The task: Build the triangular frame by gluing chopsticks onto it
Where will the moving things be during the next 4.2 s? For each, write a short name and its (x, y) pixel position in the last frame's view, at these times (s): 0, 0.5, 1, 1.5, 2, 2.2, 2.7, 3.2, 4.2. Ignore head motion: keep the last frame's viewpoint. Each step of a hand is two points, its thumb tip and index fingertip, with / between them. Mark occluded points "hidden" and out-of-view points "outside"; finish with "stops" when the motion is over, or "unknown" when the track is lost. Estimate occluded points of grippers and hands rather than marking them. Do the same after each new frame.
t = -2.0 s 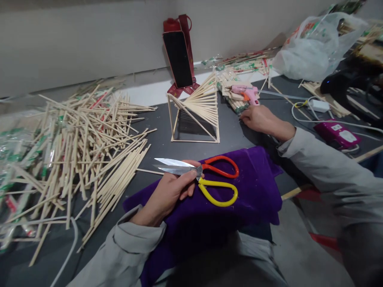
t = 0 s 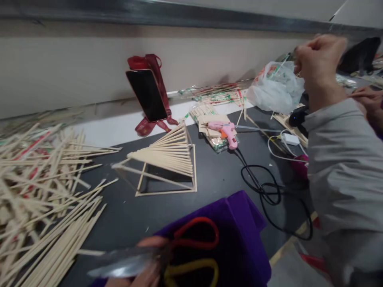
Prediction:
scissors with red and yellow handles: hidden (165, 268) (167, 274) (180, 270) hidden outside outside outside outside
single wooden chopstick: hidden hidden hidden (167, 268) outside outside outside outside (129, 263)

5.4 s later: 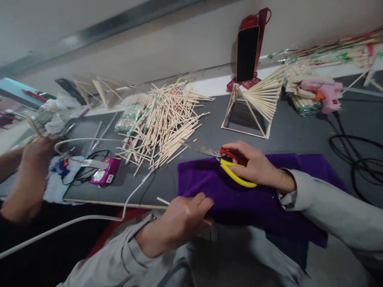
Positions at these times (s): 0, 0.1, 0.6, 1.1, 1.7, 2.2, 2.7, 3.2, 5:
scissors with red and yellow handles: (220, 157) (219, 160) (213, 167) (254, 148) (318, 118) (291, 118) (295, 117) stops
single wooden chopstick: (177, 207) (176, 214) (169, 210) (259, 145) (221, 94) (211, 101) (229, 122) (282, 79) (251, 120)
left hand: (207, 220)/(209, 211) (201, 223)/(207, 211) (186, 217)/(196, 220) (294, 80)/(322, 111) (249, 13)/(265, 50) (225, 38)/(243, 59) (209, 53)/(236, 71) (227, 110)/(220, 100) unknown
right hand: (228, 167)/(222, 150) (228, 170)/(221, 153) (224, 174)/(216, 161) (220, 162)/(217, 156) (316, 131)/(329, 115) (292, 121)/(302, 113) (244, 137)/(240, 137) (284, 120)/(282, 127) (268, 134)/(265, 135)

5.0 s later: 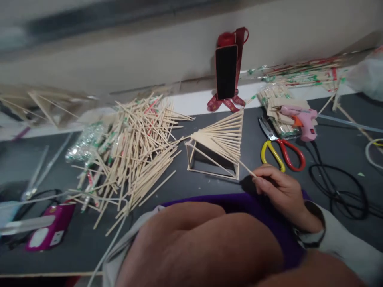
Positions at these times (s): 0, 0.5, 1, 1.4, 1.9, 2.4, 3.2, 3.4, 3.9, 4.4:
single wooden chopstick: (237, 159) (235, 157) (234, 155) (216, 162) (215, 161) (215, 160) (211, 159) (210, 159) (210, 158) (211, 161)

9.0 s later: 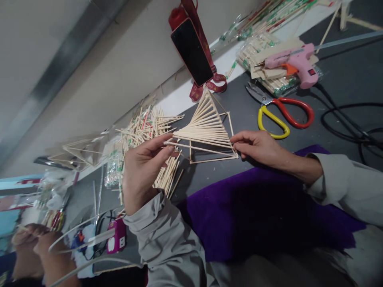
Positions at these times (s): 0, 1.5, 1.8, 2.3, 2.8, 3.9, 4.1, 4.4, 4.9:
right hand: (235, 148)/(229, 146) (232, 151)/(227, 147) (233, 149)/(228, 147) (233, 148)/(228, 147) (231, 150)/(229, 149) (229, 154)/(226, 155) stops

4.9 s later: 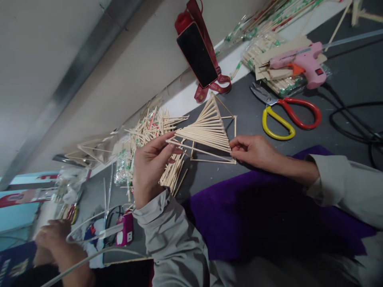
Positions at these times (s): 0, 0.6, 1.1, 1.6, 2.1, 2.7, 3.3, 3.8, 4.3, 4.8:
left hand: (178, 144)/(175, 133) (175, 145)/(175, 135) (177, 145)/(175, 134) (176, 144)/(175, 133) (176, 144)/(175, 133) (176, 144)/(175, 133) (176, 144)/(175, 135) (176, 144)/(176, 133) (183, 163)/(181, 164) (209, 153)/(203, 147)

